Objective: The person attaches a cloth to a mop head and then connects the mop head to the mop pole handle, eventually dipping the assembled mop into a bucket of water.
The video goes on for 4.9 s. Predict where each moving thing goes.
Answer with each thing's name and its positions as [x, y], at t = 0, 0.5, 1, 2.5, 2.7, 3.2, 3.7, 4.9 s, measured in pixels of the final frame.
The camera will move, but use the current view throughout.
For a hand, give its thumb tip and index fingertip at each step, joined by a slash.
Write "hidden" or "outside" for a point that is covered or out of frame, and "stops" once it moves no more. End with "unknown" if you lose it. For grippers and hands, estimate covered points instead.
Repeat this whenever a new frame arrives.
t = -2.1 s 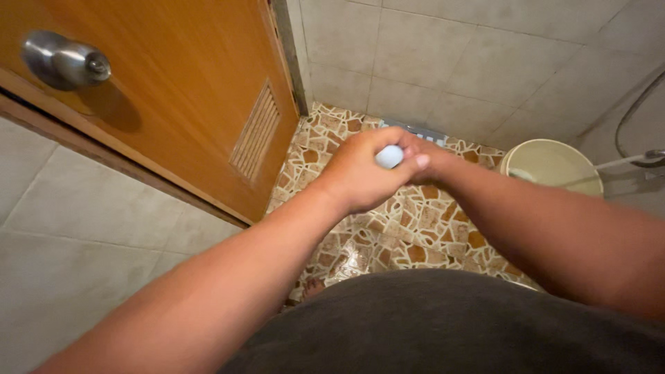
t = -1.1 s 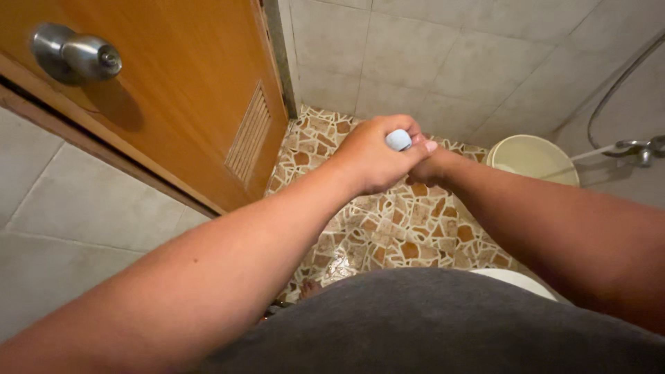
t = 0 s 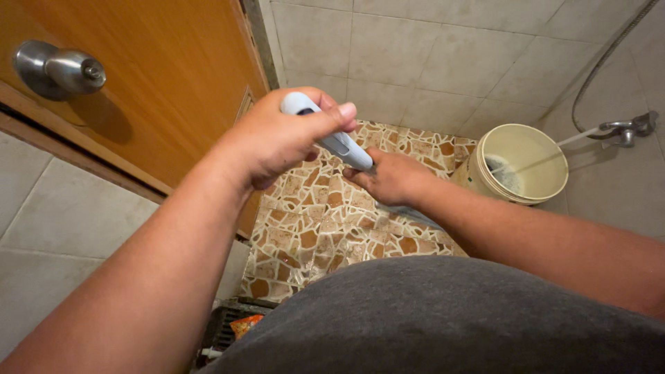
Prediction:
flat mop with light blue handle: [359, 160] [442, 203] [400, 179] [411, 152] [396, 148] [402, 123] [412, 114] [425, 105]
chrome faucet handle: [625, 135] [625, 135] [625, 135] [625, 135] [625, 135] [625, 135] [625, 135] outside
left hand: [350, 112]/[340, 126] [454, 184]/[439, 193] [425, 138]/[402, 159] [437, 159]/[425, 149] [422, 155]/[411, 148] [415, 110]/[400, 108] [434, 112]/[406, 106] [461, 96]/[444, 106]
right hand: [343, 176]/[361, 160] [430, 217]/[433, 202] [384, 190]/[392, 186] [394, 167]/[383, 152] [406, 165]/[410, 156] [500, 163]/[512, 159] [602, 140]/[605, 144] [638, 129]/[633, 136]

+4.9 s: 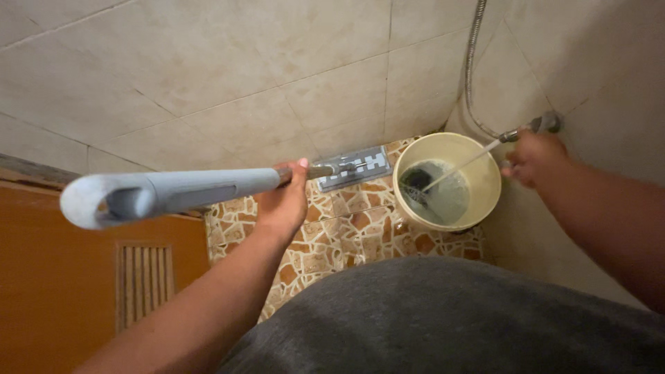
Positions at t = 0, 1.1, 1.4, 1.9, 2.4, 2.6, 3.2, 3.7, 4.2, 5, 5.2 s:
flat mop with light blue handle: [272, 179] [199, 199] [181, 198] [240, 192] [207, 194] [190, 197] [72, 278] outside outside outside outside
left hand: [304, 162]/[300, 169] [121, 203]/[135, 208] [97, 213]/[109, 214] [166, 194]/[173, 198] [105, 208]/[113, 207] [101, 206]/[105, 210] outside outside outside outside outside
right hand: [520, 135]/[522, 139] [225, 206]/[240, 185] [210, 204]/[223, 184] [267, 195]/[282, 182] [241, 191]/[253, 183] [223, 198]/[236, 182] [119, 262]/[118, 240] outside/[18, 358] outside outside outside

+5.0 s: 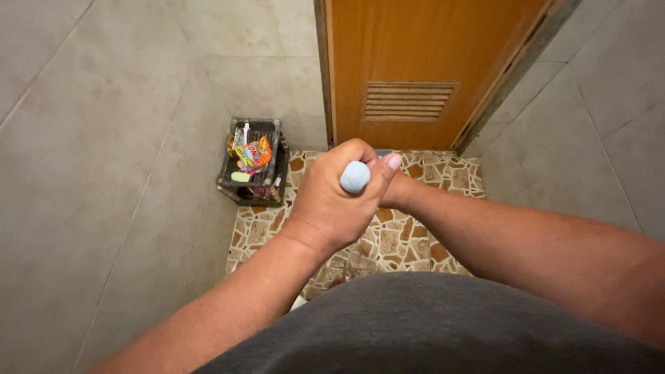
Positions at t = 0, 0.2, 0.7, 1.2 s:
flat mop with light blue handle: [356, 176] [376, 168] [405, 151] [370, 169]
left hand: [397, 160]/[373, 176] [420, 156]/[395, 170] [452, 134]/[434, 143] [410, 149]/[385, 163]
right hand: [335, 198]/[329, 190] [351, 189]/[343, 182] [384, 165]/[378, 156] [354, 184]/[345, 174]

